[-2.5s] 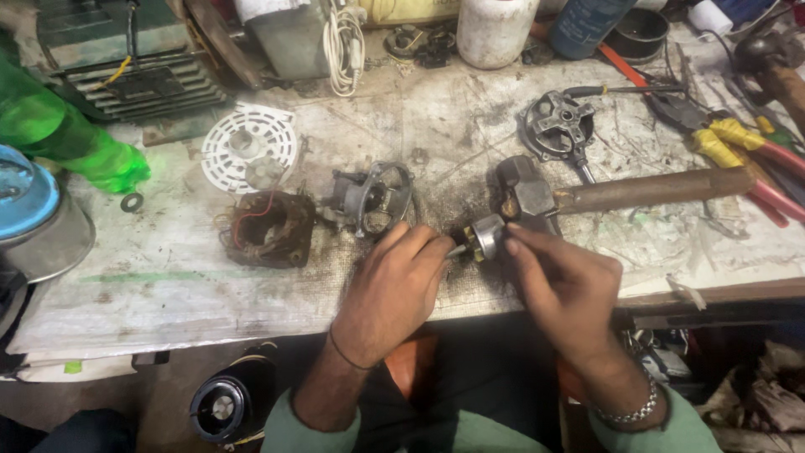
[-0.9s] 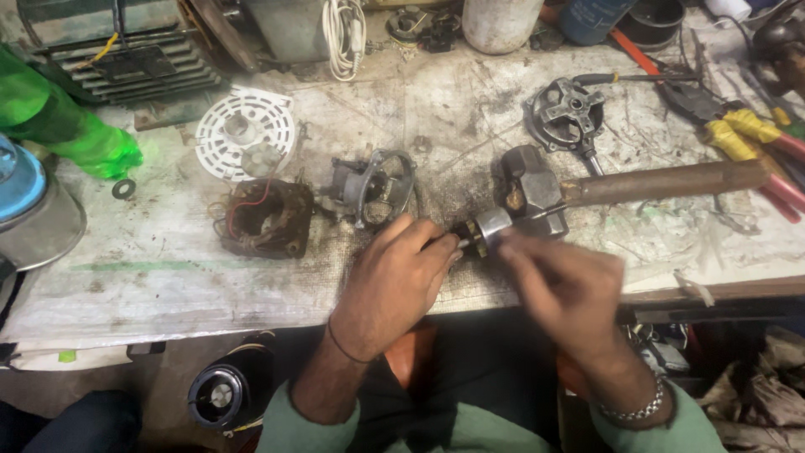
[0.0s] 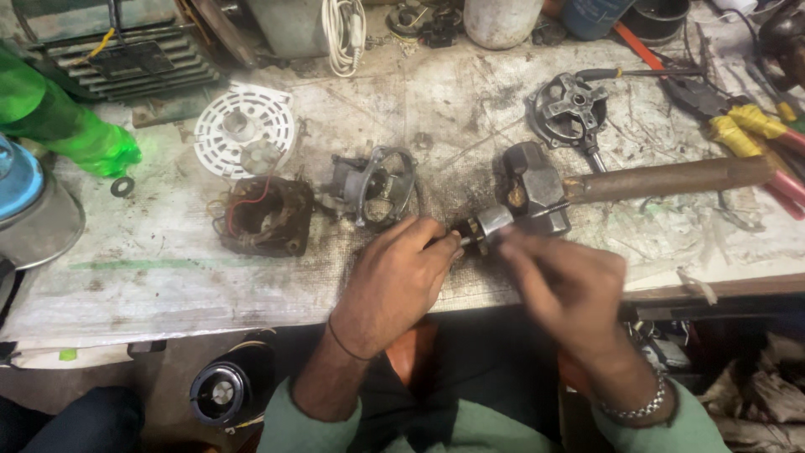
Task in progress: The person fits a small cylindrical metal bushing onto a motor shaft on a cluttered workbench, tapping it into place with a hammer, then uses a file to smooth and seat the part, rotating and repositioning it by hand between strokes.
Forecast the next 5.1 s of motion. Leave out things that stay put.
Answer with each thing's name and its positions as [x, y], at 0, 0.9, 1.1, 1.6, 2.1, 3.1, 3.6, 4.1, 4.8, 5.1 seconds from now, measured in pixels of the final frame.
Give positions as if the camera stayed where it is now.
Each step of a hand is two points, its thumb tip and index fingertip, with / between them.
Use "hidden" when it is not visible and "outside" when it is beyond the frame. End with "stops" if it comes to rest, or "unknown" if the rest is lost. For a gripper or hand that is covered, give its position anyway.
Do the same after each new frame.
dark gray folded sandpaper: hidden [551, 262] [545, 262] [529, 263] [513, 264] hidden hidden hidden hidden hidden

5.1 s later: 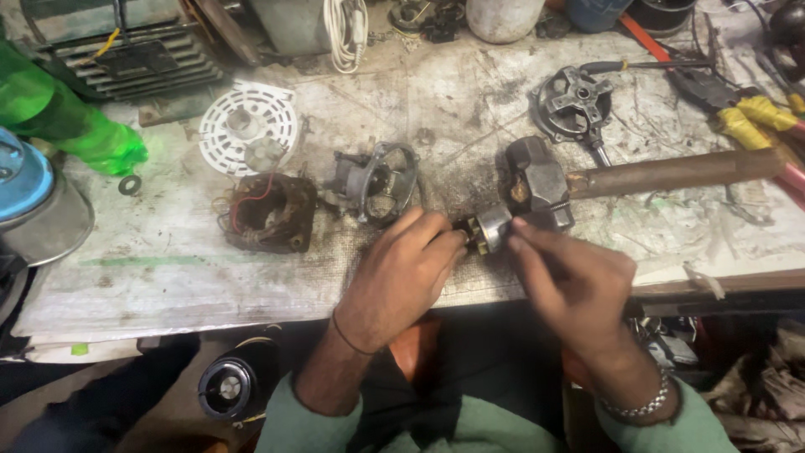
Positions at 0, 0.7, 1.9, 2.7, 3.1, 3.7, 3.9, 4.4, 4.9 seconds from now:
dark gray folded sandpaper: hidden hidden hidden [505, 302] [508, 319] [509, 318] [506, 323] [504, 308] [509, 296]
left hand: [462, 261]/[460, 244] [460, 257]/[457, 245] [488, 260]/[486, 205] [474, 255]/[486, 208] [475, 256]/[486, 207] [479, 257]/[484, 206] [474, 250]/[484, 204] [474, 256]/[480, 204] [484, 257]/[479, 202]
right hand: [511, 244]/[515, 226] [509, 250]/[506, 237] [500, 261]/[507, 236] [495, 316]/[500, 241] [492, 324]/[505, 241] [490, 325]/[506, 241] [485, 328]/[487, 248] [496, 316]/[503, 229] [494, 303]/[508, 212]

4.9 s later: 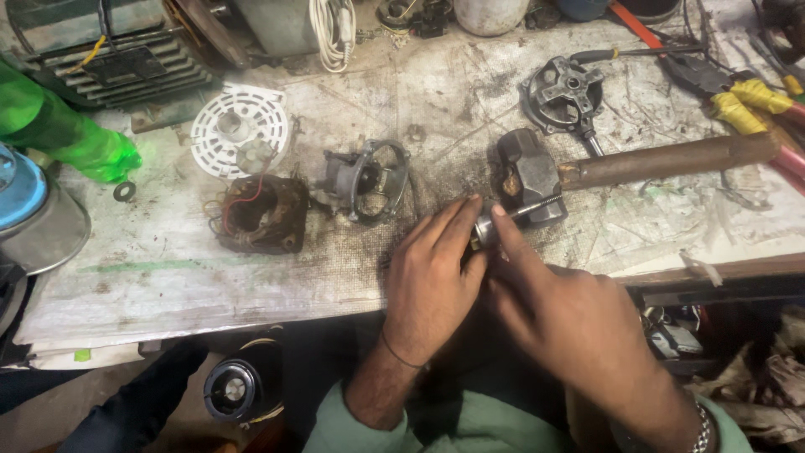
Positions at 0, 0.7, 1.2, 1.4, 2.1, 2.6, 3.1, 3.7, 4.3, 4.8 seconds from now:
dark gray folded sandpaper: [503, 287] [509, 286] [659, 199] [658, 198] [675, 204] stops
flat metal file with black and yellow handle: [634, 52] [634, 52] [634, 52] [634, 52] [591, 169] [558, 260] [514, 251] [513, 254] [511, 258] [549, 242]
left hand: [480, 250]/[473, 195] [486, 252]/[472, 196] [496, 253]/[473, 196] [499, 252]/[473, 195] [494, 248]/[474, 191] [495, 249]/[468, 193] [491, 247]/[466, 189] [489, 246]/[467, 192] [485, 245]/[470, 198] [501, 244]/[471, 191]
right hand: [492, 296]/[503, 203] [501, 290]/[511, 201] [641, 207]/[660, 149] [645, 215]/[669, 140] [611, 57]/[612, 45] [563, 255]/[582, 241] [518, 308]/[515, 251] [523, 311]/[512, 254] [515, 309]/[504, 241] [550, 256]/[550, 218]

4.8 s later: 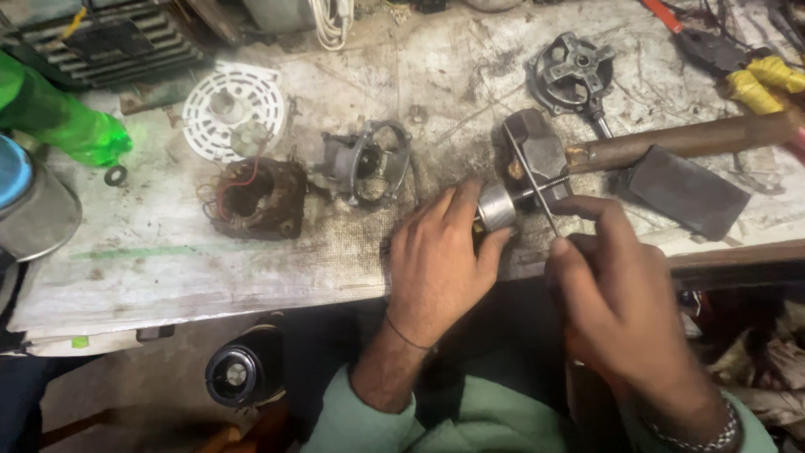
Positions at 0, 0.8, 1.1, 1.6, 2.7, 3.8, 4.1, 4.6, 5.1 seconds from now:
flat metal file with black and yellow handle: [555, 232] [553, 237] [555, 230] [555, 231] [540, 241] [527, 260] [528, 264] [526, 260] [524, 255]
left hand: [505, 233]/[474, 179] [512, 236]/[507, 160] [511, 234]/[521, 174] [509, 232]/[511, 168] [502, 235]/[470, 184] [488, 226]/[473, 180] stops
right hand: [556, 246]/[556, 207] [572, 237]/[538, 218] [577, 228]/[541, 207] [571, 228]/[540, 207] [551, 253]/[536, 208] [538, 304]/[526, 253] [537, 315]/[526, 264] [536, 317]/[527, 267] [535, 307]/[523, 264]

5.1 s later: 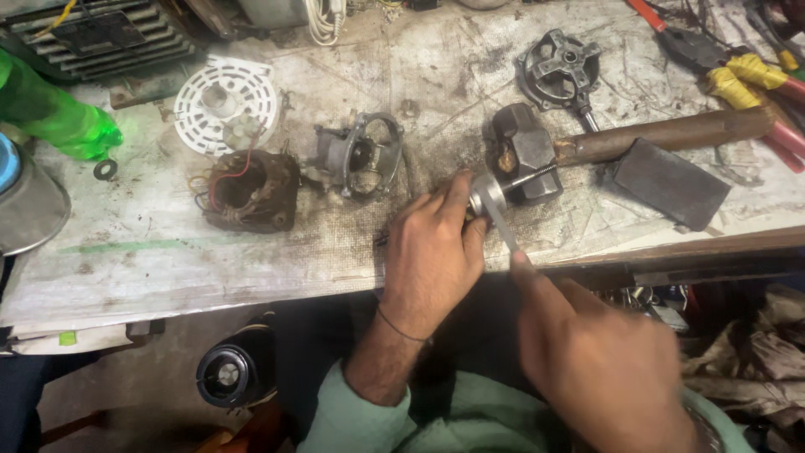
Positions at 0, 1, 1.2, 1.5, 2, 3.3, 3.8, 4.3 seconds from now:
flat metal file with black and yellow handle: [514, 249] [502, 236] [508, 237] [497, 219] [500, 227] [520, 249] [513, 222] [559, 198]
left hand: [479, 221]/[463, 173] [474, 215]/[464, 169] [474, 211]/[459, 161] [473, 209]/[455, 160] [473, 213]/[459, 160] [479, 218]/[463, 164] [482, 217]/[462, 164] [497, 209]/[465, 168]
right hand: [525, 301]/[513, 258] [522, 292]/[514, 251] [523, 287]/[514, 246] [516, 277]/[506, 230] [520, 288]/[510, 241] [547, 302]/[532, 263] [531, 272]/[521, 234] [571, 250]/[566, 207]

